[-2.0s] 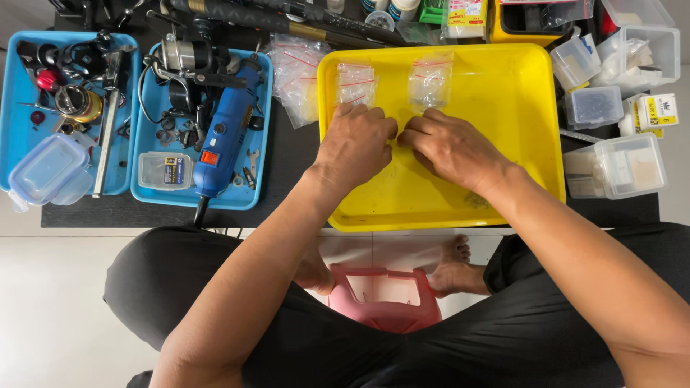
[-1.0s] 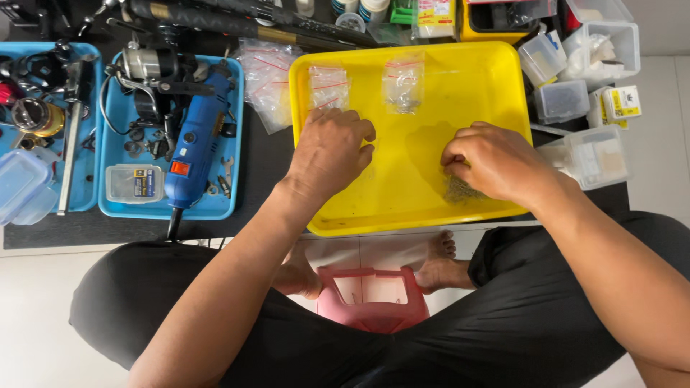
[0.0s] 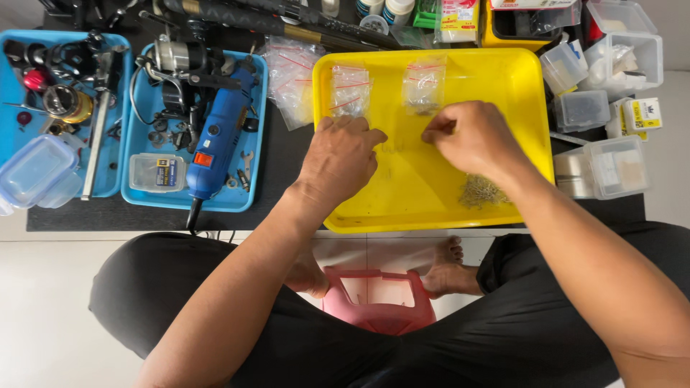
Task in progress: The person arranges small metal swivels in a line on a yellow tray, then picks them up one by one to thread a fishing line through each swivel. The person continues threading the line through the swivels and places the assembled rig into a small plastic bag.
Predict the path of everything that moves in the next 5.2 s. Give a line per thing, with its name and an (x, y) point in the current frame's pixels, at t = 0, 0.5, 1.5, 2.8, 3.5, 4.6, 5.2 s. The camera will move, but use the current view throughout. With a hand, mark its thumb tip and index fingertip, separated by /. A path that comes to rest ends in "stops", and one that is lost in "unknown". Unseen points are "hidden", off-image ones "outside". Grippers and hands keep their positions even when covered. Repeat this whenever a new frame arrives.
small metal fishing hook: hidden hidden hidden (446, 168) (399, 171) (407, 141) (407, 141)
small metal fishing hook: hidden hidden hidden (453, 168) hidden (430, 138) (422, 149)
left hand: (370, 151)/(380, 141) (378, 156)/(381, 142) (378, 164)/(377, 152) (436, 170)/(436, 167) (385, 119)/(373, 134) (395, 135)/(390, 144) (391, 113)/(387, 124)
right hand: (429, 139)/(427, 138) (486, 170)/(478, 169) (464, 176)/(458, 182) (448, 171)/(447, 182) (403, 168)/(404, 177) (433, 140)/(430, 136) (426, 145)/(428, 157)

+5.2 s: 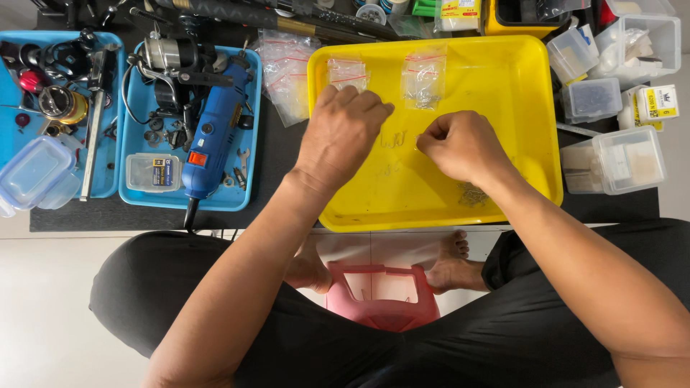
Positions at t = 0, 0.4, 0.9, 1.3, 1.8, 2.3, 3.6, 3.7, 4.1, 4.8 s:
small metal fishing hook: hidden hidden hidden hidden hidden hidden hidden hidden (469, 168) (444, 166)
left hand: (384, 108)/(381, 119) (383, 113)/(376, 120) (372, 130)/(376, 124) (367, 142)/(374, 128) (372, 146)/(374, 127) (368, 142)/(370, 128) (369, 140)/(371, 129) (369, 140)/(368, 130) (370, 141)/(370, 129) (408, 175)/(416, 157)
right hand: (422, 141)/(425, 152) (429, 128)/(427, 138) (431, 132)/(425, 126) (416, 140)/(412, 134) (483, 163)/(475, 154) (454, 143)/(449, 149) (463, 164)/(474, 180) (459, 163)/(473, 179) (472, 160)/(477, 167) (447, 161)/(455, 174)

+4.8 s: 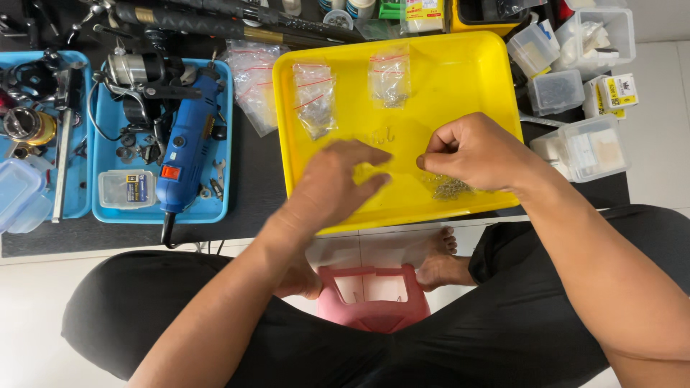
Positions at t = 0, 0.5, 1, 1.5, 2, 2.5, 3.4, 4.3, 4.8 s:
small metal fishing hook: (419, 166) (419, 160) (414, 135) (399, 130) stops
small metal fishing hook: hidden hidden hidden hidden (379, 155) (411, 130) stops
left hand: (384, 176)/(390, 159) (410, 178)/(414, 176) (376, 172)/(377, 169) (358, 150)/(354, 150) (367, 154)/(369, 164) (348, 124)/(346, 125) (346, 121)/(342, 125) (348, 129)/(346, 131) (349, 131)/(346, 131)
right hand: (422, 160)/(430, 172) (414, 148)/(424, 159) (418, 126)/(422, 138) (403, 114)/(408, 126) (387, 155)/(389, 151) (420, 128)/(416, 139) (410, 129)/(414, 134) (451, 164)/(445, 163) (449, 161)/(446, 167)

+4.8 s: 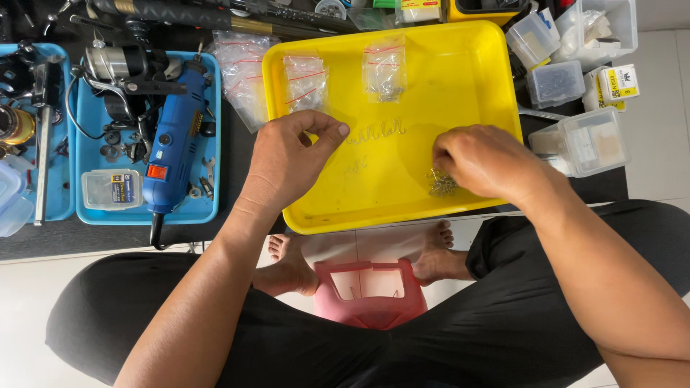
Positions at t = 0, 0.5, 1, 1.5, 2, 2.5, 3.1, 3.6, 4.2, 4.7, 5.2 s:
small metal fishing hook: hidden hidden hidden hidden hidden hidden hidden (458, 156) (446, 138) (415, 125) (408, 122)
left hand: (341, 126)/(338, 126) (355, 140)/(351, 138) (416, 184)/(420, 173) (445, 189)/(442, 168) (467, 182)/(458, 177) (457, 173)/(460, 165) (451, 163)/(454, 149) (457, 160)/(457, 146) (436, 151)/(440, 132) (353, 127)/(357, 99) (353, 134)/(355, 106)
right hand: (444, 157)/(441, 162) (447, 171)/(443, 168) (469, 170)/(465, 165) (472, 180)/(468, 177) (485, 168)/(473, 173) (481, 162)/(473, 170) (480, 167)/(472, 172) (470, 177)/(462, 165) (455, 143)/(449, 143) (420, 117)/(417, 121) (424, 106)/(409, 109)

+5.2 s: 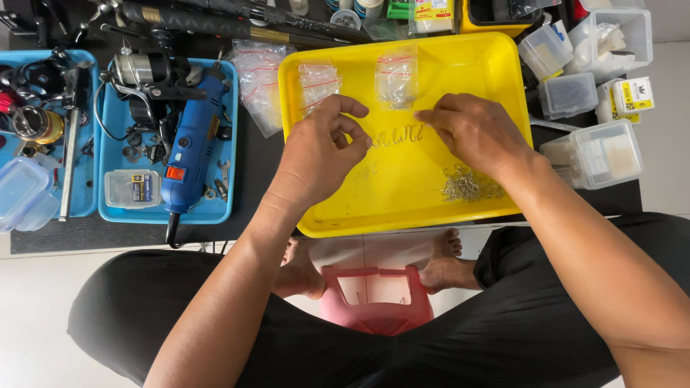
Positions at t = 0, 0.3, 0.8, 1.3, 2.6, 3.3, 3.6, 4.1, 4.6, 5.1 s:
small metal fishing hook: hidden hidden hidden (410, 160) (431, 133) stops
left hand: (363, 143)/(366, 117) (366, 145)/(368, 118) (369, 150)/(372, 122) (397, 160)/(398, 131) (359, 126)/(360, 107) (354, 123)/(356, 106) (353, 122)/(355, 105) (351, 127)/(355, 109) (356, 129)/(360, 111) (357, 131)/(361, 113)
right hand: (434, 118)/(420, 119) (425, 139)/(426, 122) (426, 138)/(423, 124) (412, 158)/(413, 159) (437, 134)/(438, 133) (425, 148)/(420, 149) (419, 155)/(411, 147) (413, 159)/(402, 146) (463, 155)/(461, 158) (482, 150)/(480, 160)

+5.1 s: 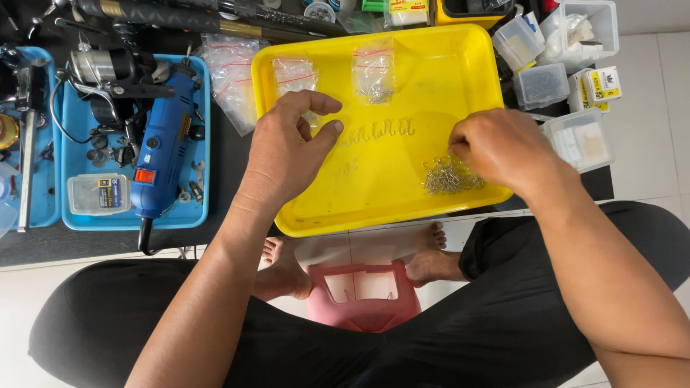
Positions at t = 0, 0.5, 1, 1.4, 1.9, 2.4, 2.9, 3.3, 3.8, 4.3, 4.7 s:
small metal fishing hook: hidden hidden (451, 143) (430, 119) (421, 124) stops
right hand: (460, 143)/(458, 152) (448, 158)/(456, 166) (456, 142)/(448, 142) (426, 116)/(426, 117) (426, 124)/(426, 123) (423, 129)/(421, 120) (413, 153)/(409, 150) (401, 154)/(388, 143) (392, 162)/(376, 144) (398, 162)/(377, 144) (407, 168)/(384, 148)

